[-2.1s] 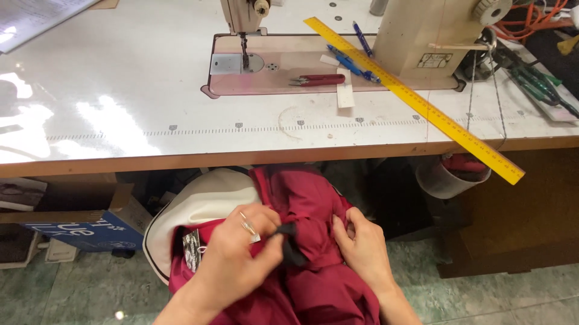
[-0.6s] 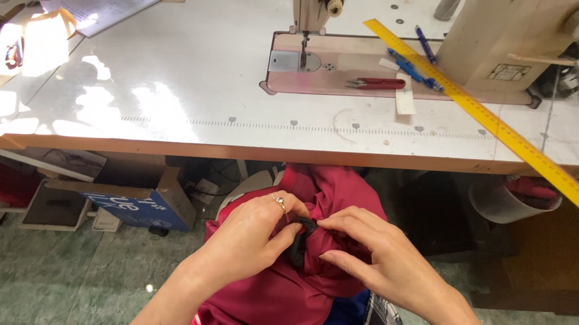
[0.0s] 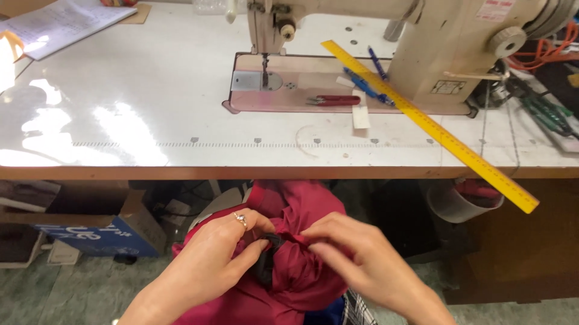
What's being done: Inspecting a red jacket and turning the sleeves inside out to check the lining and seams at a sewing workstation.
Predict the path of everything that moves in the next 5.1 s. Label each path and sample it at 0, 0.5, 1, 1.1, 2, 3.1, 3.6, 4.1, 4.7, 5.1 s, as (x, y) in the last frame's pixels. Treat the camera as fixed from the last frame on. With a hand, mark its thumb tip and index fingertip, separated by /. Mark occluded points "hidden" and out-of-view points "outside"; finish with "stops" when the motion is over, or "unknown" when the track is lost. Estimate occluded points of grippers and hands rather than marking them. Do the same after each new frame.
red jacket with black cuffs: (280, 255) (269, 260) (262, 275) (261, 274) (264, 268) stops
left hand: (263, 243)/(272, 238) (269, 248)/(275, 239) (256, 260)/(266, 258) (259, 258)/(268, 255) (257, 247)/(265, 245) (253, 281)/(275, 267) (266, 274)/(277, 273) (270, 277)/(276, 271) (260, 285)/(262, 290) (260, 285)/(267, 277)
right hand: (310, 249)/(300, 241) (302, 249)/(292, 240) (319, 265)/(310, 265) (306, 266)/(293, 259) (306, 297)/(310, 293) (323, 298)/(323, 307) (307, 310)/(301, 293) (299, 317)/(299, 294) (297, 319)/(311, 308) (301, 313)/(307, 306)

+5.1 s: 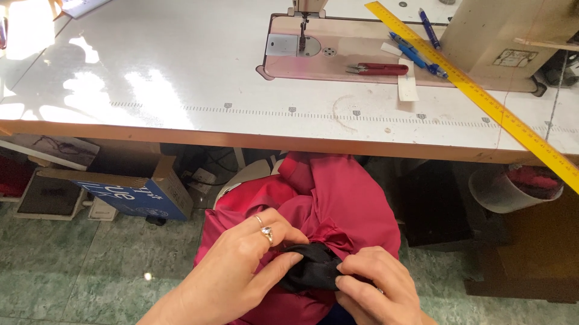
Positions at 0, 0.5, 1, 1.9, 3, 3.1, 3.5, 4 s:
left hand: (296, 253)/(303, 247) (289, 231)/(305, 234) (308, 255)/(312, 252) (306, 273)/(311, 265) (329, 248)/(320, 243) (328, 247)/(316, 243) (331, 248)/(332, 246) (333, 264)/(325, 249)
right hand: (335, 285)/(342, 279) (343, 274)/(348, 275) (341, 278)/(330, 272) (348, 280)/(338, 268) (364, 273)/(362, 271) (365, 274)/(363, 272) (369, 283)/(358, 280) (366, 289)/(352, 285)

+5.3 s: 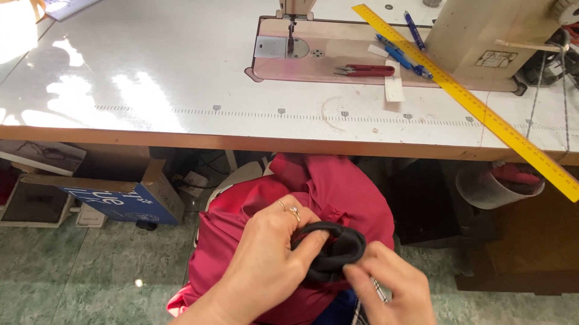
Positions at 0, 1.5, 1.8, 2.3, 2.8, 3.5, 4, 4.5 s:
left hand: (324, 231)/(311, 250) (343, 257)/(334, 262) (349, 253)/(338, 260) (327, 281)/(317, 272) (331, 276)/(340, 263) (345, 252)/(338, 245) (313, 224)/(313, 215) (278, 195)/(288, 189)
right hand: (347, 266)/(345, 273) (362, 270)/(369, 242) (348, 263)/(343, 253) (371, 236)/(363, 237) (381, 232)/(366, 218) (378, 233)/(363, 215) (361, 238)/(352, 226) (347, 235)/(344, 231)

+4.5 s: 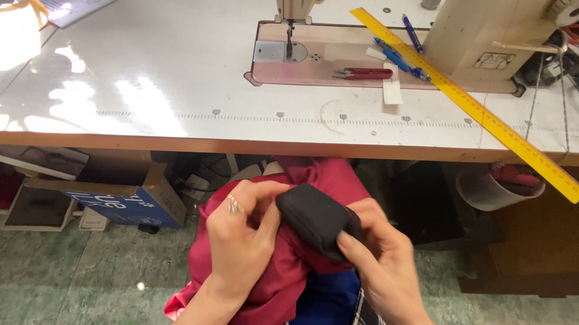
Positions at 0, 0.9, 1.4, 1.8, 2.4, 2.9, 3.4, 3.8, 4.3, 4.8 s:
left hand: (274, 202)/(284, 197) (288, 251)/(292, 255) (325, 167)/(331, 172) (295, 208)/(294, 216) (303, 224)/(296, 227) (302, 234)/(314, 234) (308, 244)/(305, 237) (304, 241)/(321, 243) (313, 245)/(313, 239) (333, 266)/(330, 229)
right hand: (343, 242)/(340, 238) (339, 256)/(338, 254) (390, 191)/(394, 184) (342, 240)/(342, 241) (348, 255)/(342, 254) (342, 255)/(339, 257) (338, 269)/(345, 273) (338, 270)/(341, 273) (334, 269)/(340, 271) (331, 274)/(343, 272)

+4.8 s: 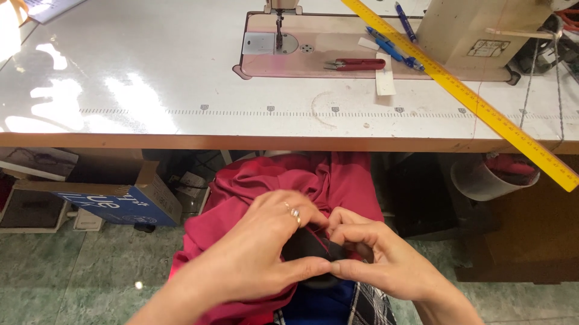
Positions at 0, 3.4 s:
red jacket with black cuffs: (271, 229) (297, 196)
left hand: (327, 260)/(324, 222) (308, 214)/(305, 213)
right hand: (326, 267)/(338, 265) outside

